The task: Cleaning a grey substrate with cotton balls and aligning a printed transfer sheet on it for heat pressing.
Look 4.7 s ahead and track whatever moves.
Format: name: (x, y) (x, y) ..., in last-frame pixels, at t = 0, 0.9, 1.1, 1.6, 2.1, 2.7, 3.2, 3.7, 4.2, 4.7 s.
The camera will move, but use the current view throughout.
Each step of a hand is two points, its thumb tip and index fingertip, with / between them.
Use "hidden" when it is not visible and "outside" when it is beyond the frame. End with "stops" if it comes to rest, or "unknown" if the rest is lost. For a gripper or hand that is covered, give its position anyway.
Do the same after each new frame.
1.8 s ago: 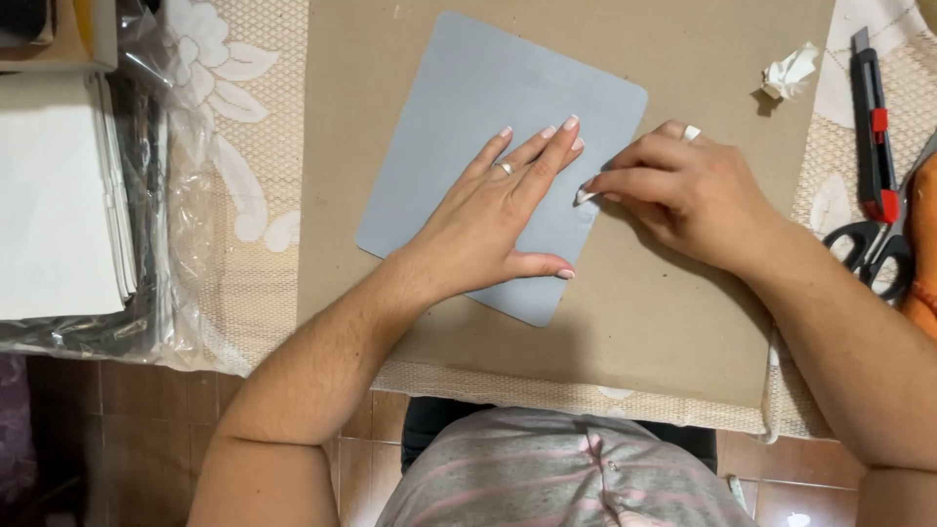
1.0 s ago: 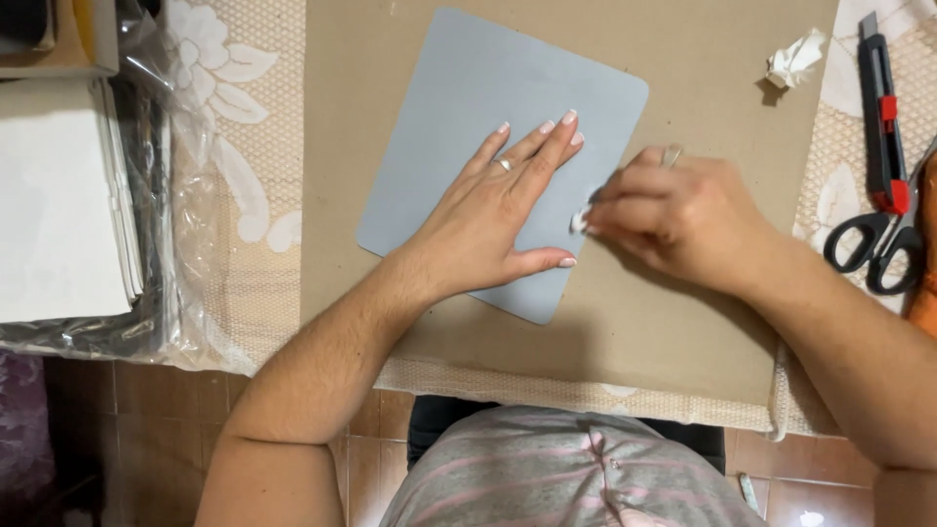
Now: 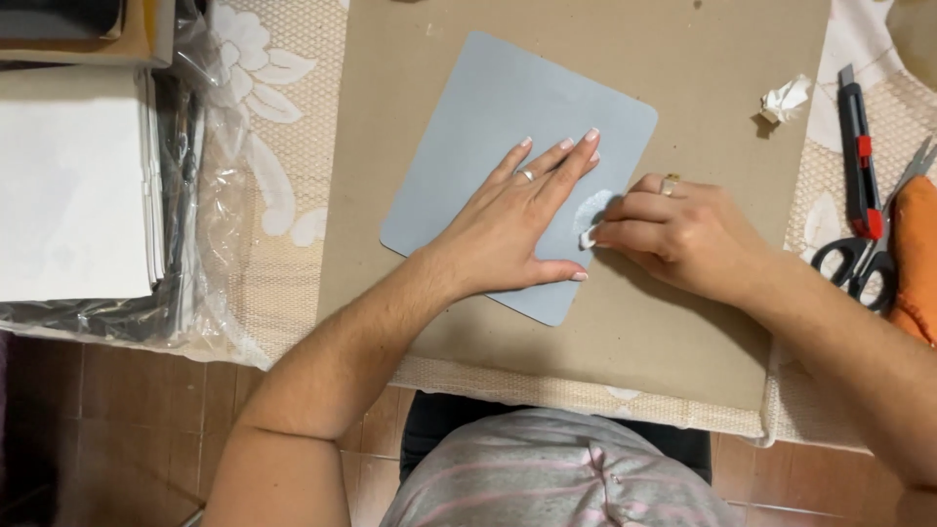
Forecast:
grey rounded-corner pad: (518, 176) (516, 177) (516, 177) (515, 180) (515, 180) (501, 200) (501, 200) (501, 200) (501, 200) (513, 190)
small white cotton wad: (587, 239) (586, 219) (570, 221) (596, 231) (577, 216) (571, 218) (567, 203) (570, 202) (567, 212) (564, 223)
left hand: (587, 283)/(593, 137) (586, 280)/(594, 137) (585, 279)/(593, 139) (586, 280)/(594, 138) (585, 280)/(595, 139) (581, 207)/(597, 221) unknown
right hand: (599, 242)/(594, 239) (602, 221)/(594, 217) (581, 216)/(584, 223) (610, 227)/(612, 230) (590, 211)/(592, 213) (592, 214)/(600, 210) (588, 198)/(584, 200) (591, 198)/(587, 203) (599, 204)/(589, 203) (573, 225)/(575, 225)

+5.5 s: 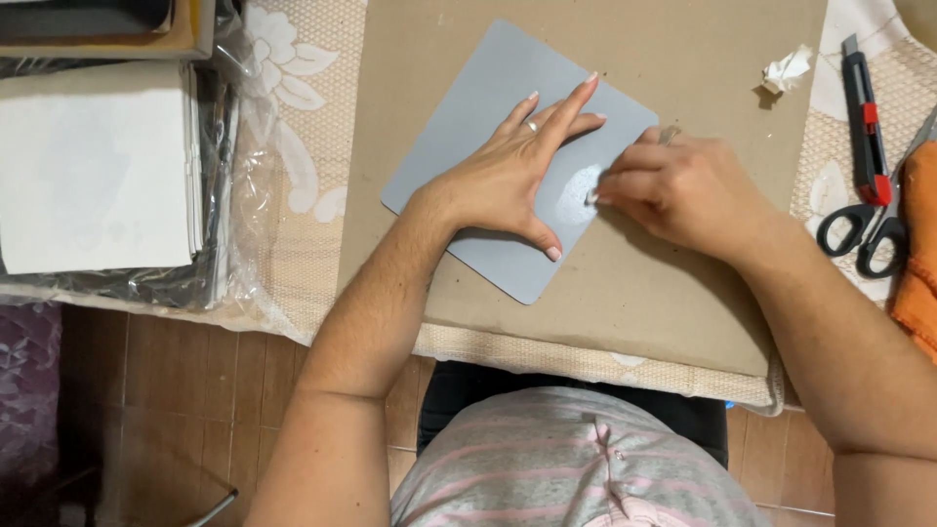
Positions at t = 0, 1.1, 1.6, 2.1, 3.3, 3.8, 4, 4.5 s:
small white cotton wad: (593, 198) (576, 229) (575, 212) (595, 197) (586, 212) (635, 161) (635, 151) (600, 166)
left hand: (558, 272)/(593, 84) (557, 271)/(594, 83) (556, 269)/(593, 82) (556, 270)/(594, 84) (556, 266)/(593, 82) (528, 152)/(526, 178) (557, 155)/(545, 171) (592, 174)/(561, 196)
right hand: (597, 196)/(596, 198) (593, 216)/(584, 215) (590, 205)/(585, 209) (600, 198)/(595, 201) (594, 213)/(585, 217) (644, 157)/(630, 155) (644, 153)/(634, 151) (604, 166)/(607, 158)

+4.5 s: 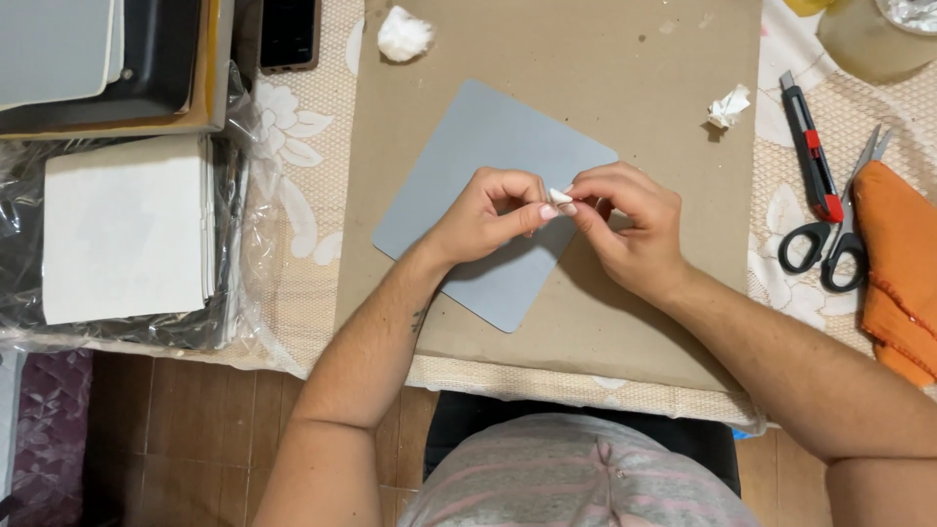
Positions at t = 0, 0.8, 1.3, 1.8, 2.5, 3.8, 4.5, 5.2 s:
grey rounded-corner pad: (495, 205) (495, 205) (506, 211) (466, 183) (55, 76) (42, 83) (35, 62) hidden
small white cotton wad: (561, 201) (623, 125) (602, 127) (652, 95) (669, 108) (662, 113) (663, 116) (671, 121)
left hand: (554, 208)/(529, 230) (406, 158)/(346, 115) (442, 183)/(378, 135) (383, 200)/(381, 156) (124, 109)/(124, 101) (83, 123)/(79, 73) (6, 72)/outside unknown
right hand: (565, 200)/(566, 194) (638, 125)/(641, 124) (618, 133)/(622, 131) (670, 106)/(677, 104) (668, 117)/(680, 117) (660, 121)/(668, 119) (660, 125)/(667, 122) (664, 128)/(669, 120)

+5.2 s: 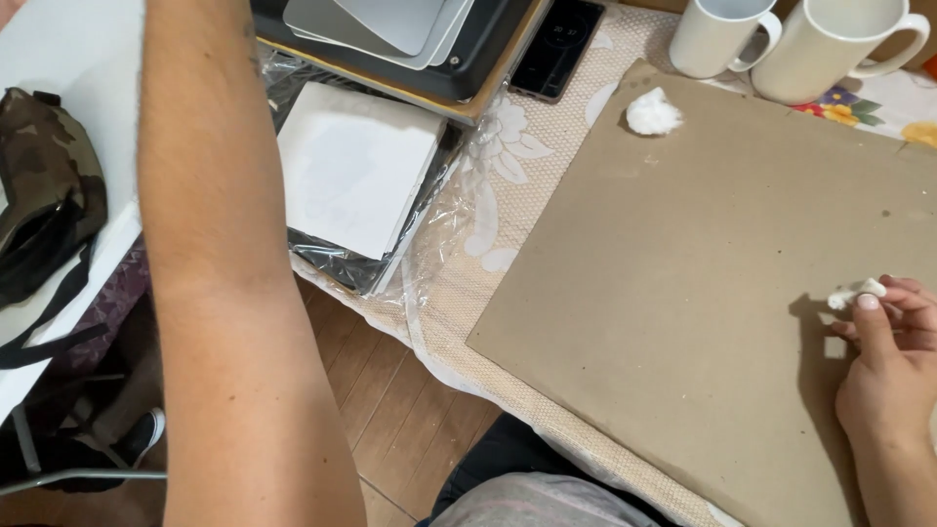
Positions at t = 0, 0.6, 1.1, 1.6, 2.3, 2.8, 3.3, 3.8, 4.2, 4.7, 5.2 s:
small white cotton wad: (855, 293) (847, 297) (842, 294) (853, 324) (871, 311) stops
grey pad with taped white transfer sheet: (356, 168) (356, 168) (356, 168) (356, 168) (356, 168) (356, 168) (336, 175) (346, 150) (781, 508) (749, 330) (750, 329)
small white tape strip: hidden hidden hidden hidden hidden hidden hidden hidden outside (694, 405) (702, 408)
right hand: (865, 301)/(877, 298) (857, 301)/(869, 298) (866, 297)/(878, 301) (871, 362)/(887, 323) (746, 496)/(738, 466) (862, 472)/(838, 424) (818, 448)/(814, 426) (829, 465)/(832, 448) outside/(831, 448) (840, 416)/(896, 372) outside

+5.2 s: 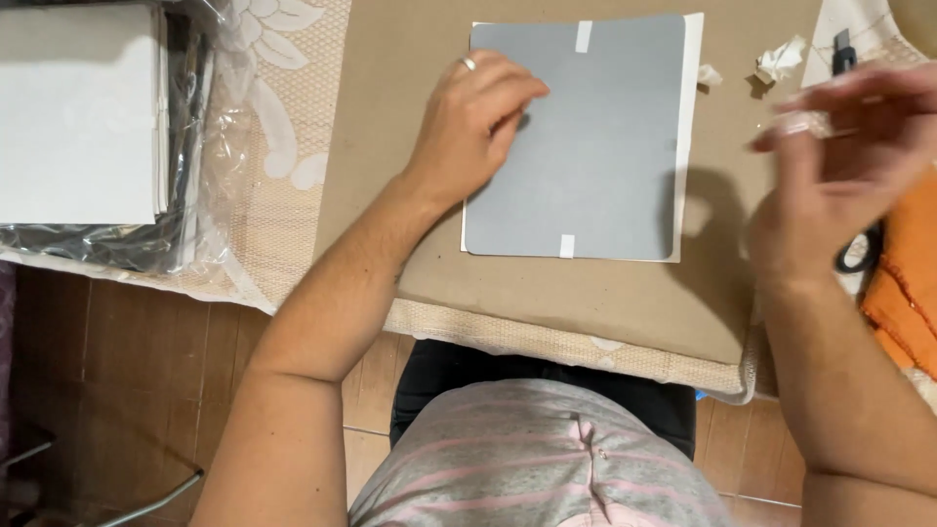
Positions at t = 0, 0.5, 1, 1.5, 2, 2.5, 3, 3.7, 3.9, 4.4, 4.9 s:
left hand: (506, 106)/(540, 93) (475, 55)/(500, 30) (522, 104)/(528, 82) (554, 164)/(555, 142) (544, 170)/(548, 160) (546, 171)/(548, 163) (545, 174)/(539, 167) (545, 175)/(538, 166) (546, 173)/(540, 164) (537, 145)/(536, 142) (465, 146)/(468, 149)
right hand: (778, 120)/(837, 95) (764, 105)/(811, 80) (687, 152)/(679, 137) (597, 215)/(597, 206) (580, 229)/(571, 234) (574, 233)/(567, 219) (584, 230)/(565, 233) (588, 242)/(574, 238) (591, 261)/(581, 253) (580, 270)/(581, 249) (544, 182)/(538, 147)

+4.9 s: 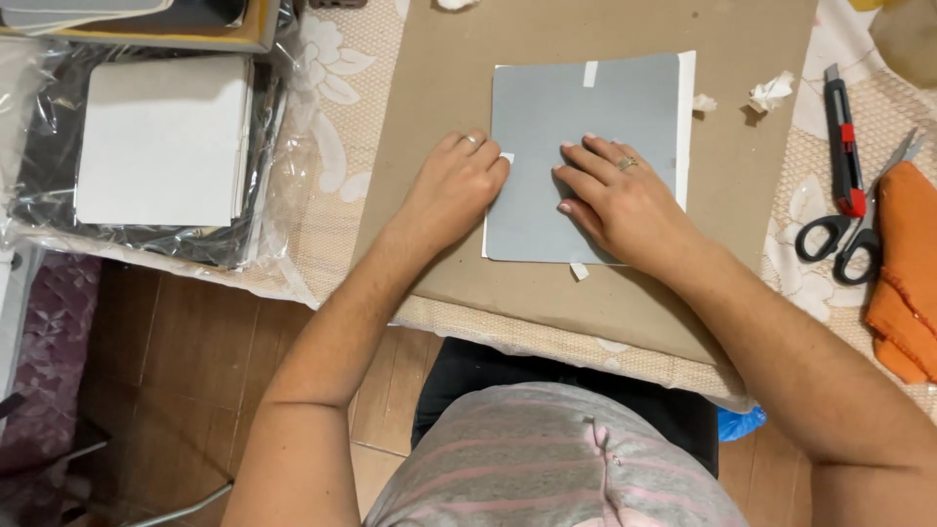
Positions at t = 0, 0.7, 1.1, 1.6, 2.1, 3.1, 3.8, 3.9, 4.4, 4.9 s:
left hand: (495, 170)/(497, 173) (505, 159)/(500, 166) (505, 155)/(506, 159) (513, 159)/(520, 155) (509, 168)/(512, 164) (500, 169)/(505, 171) (499, 167)/(503, 176) (502, 166)/(506, 174) (489, 149)/(486, 149) (502, 165)/(503, 166)

